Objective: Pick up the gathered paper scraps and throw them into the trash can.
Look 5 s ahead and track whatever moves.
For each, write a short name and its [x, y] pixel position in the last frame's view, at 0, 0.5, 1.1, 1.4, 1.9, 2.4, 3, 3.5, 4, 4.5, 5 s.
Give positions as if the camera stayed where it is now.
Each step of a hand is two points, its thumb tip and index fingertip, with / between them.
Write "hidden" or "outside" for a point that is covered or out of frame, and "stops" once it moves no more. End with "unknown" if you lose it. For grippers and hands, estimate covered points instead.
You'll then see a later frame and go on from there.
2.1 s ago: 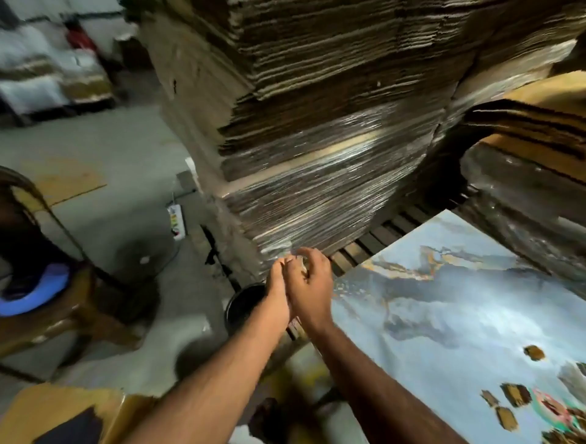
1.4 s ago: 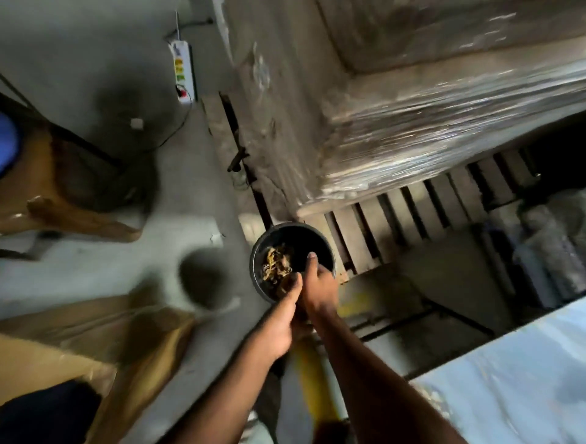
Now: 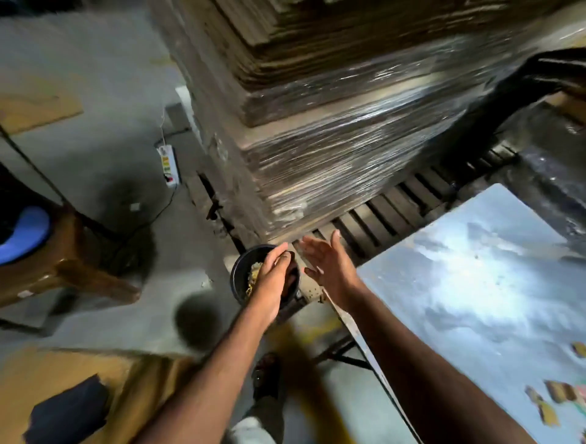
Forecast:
left hand: [289, 258]/[292, 247] [540, 405]/[550, 402] outside outside outside outside outside outside outside outside outside
right hand: [336, 231]/[301, 239] outside outside outside outside outside outside outside outside outside outside

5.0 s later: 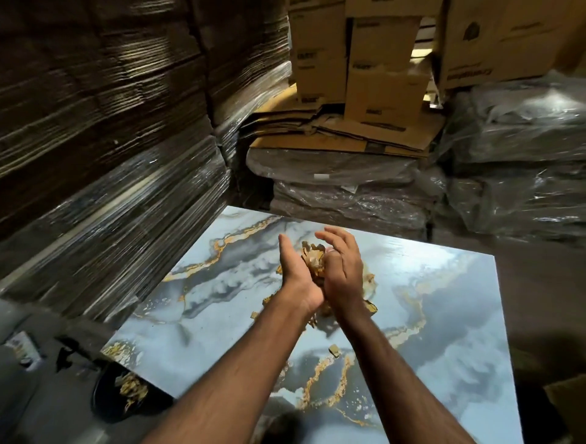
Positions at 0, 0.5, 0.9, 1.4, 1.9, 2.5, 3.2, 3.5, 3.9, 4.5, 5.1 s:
second handful of brown paper scraps: [314, 261] [304, 262] [195, 258] [109, 303] [52, 333] [116, 369] [121, 375] [127, 386] stops
left hand: [289, 232]/[333, 245] [291, 236]/[314, 243] [154, 247]/[187, 252] outside/[18, 306] [5, 331]/[4, 334] [77, 367]/[73, 365] [79, 367]/[80, 365] [52, 352]/[59, 348] [37, 335]/[46, 329] [172, 332]/[183, 335] [272, 302]/[281, 302]
right hand: [332, 250]/[315, 234] [278, 247]/[283, 225] [151, 252]/[155, 261] outside [23, 302]/outside [92, 329]/[84, 345] [96, 334]/[93, 353] [75, 316]/[72, 336] [56, 300]/[50, 316] [203, 320]/[196, 320] [316, 312]/[312, 307]

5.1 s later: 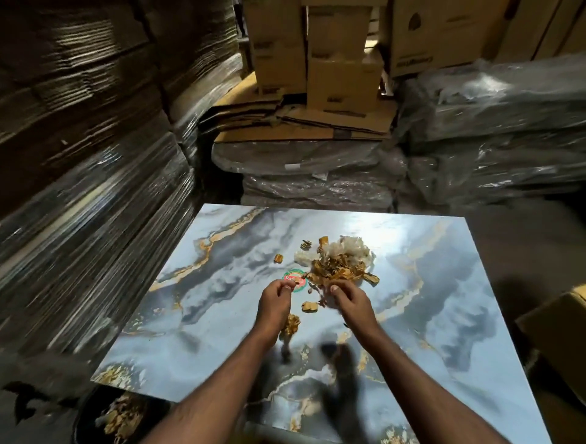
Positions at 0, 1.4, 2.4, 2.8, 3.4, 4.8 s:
third handful of brown paper scraps: [333, 270] [312, 300] [304, 293] [324, 288] [331, 214] [331, 209]
left hand: [288, 286]/[298, 285] [297, 286]/[293, 269] [285, 285]/[289, 279] [284, 271]/[288, 265] [307, 215]/[323, 215] [328, 201]/[326, 194]
right hand: [332, 288]/[327, 285] [288, 323]/[320, 283] [292, 315]/[299, 296] [310, 290]/[313, 281] [306, 216]/[305, 200] [352, 198]/[319, 195]

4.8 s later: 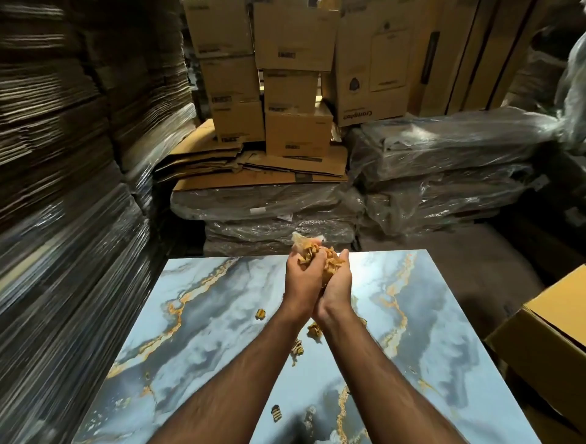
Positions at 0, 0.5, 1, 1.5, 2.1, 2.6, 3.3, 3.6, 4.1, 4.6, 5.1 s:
third handful of brown paper scraps: [317, 257] [313, 278] [292, 300] [140, 344] outside outside outside outside outside stops
left hand: [322, 254]/[318, 247] [322, 279]/[319, 271] [280, 282]/[288, 280] [87, 348]/[106, 350] outside outside outside outside outside outside [289, 403]/[293, 404]
right hand: [344, 249]/[310, 248] [325, 249]/[300, 259] [302, 280]/[292, 283] [90, 349]/[91, 355] outside outside outside outside outside outside [297, 384]/[294, 377]

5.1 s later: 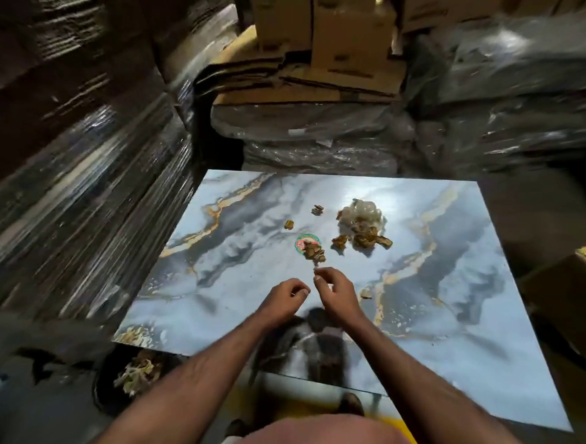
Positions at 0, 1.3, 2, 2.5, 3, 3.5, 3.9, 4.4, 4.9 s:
whitish crumpled wad with brown scraps: [363, 221] [363, 221] [347, 234] [366, 241] [355, 240] [347, 238] [341, 236] [334, 234] [361, 237]
left hand: [307, 293]/[311, 294] [334, 250]/[301, 214] [357, 235]/[345, 199] [364, 236]/[364, 219] [357, 234]/[360, 220] [350, 216]/[342, 203] [339, 212]/[327, 201] [315, 220]/[314, 219] [343, 245]/[310, 231]
right hand: [316, 279]/[314, 274] [345, 243]/[370, 207] [347, 209]/[343, 206] [374, 226]/[379, 219] [343, 253]/[359, 210] [336, 238]/[343, 213] [332, 217]/[332, 223] [332, 230]/[334, 221] [355, 239]/[357, 224]

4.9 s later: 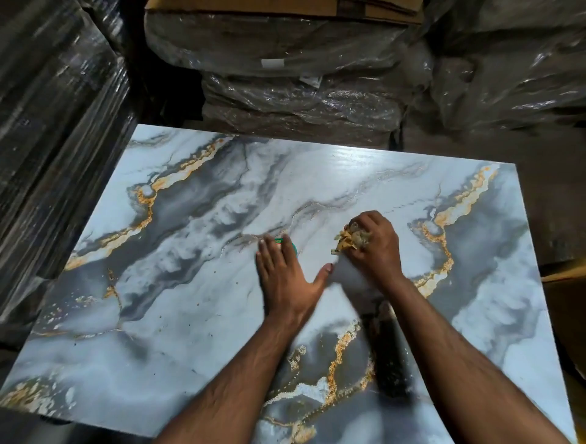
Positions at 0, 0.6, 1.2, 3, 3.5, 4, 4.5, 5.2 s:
whitish crumpled wad with brown scraps: [353, 238] [354, 255] [343, 257] hidden hidden [365, 273] [380, 309] [53, 387]
left hand: [327, 263]/[283, 236] [327, 267]/[329, 235] [311, 222]/[310, 206] [409, 277]/[401, 236] unknown
right hand: [345, 250]/[350, 229] [339, 276]/[353, 235] [354, 248]/[348, 222] [394, 271]/[384, 272] unknown

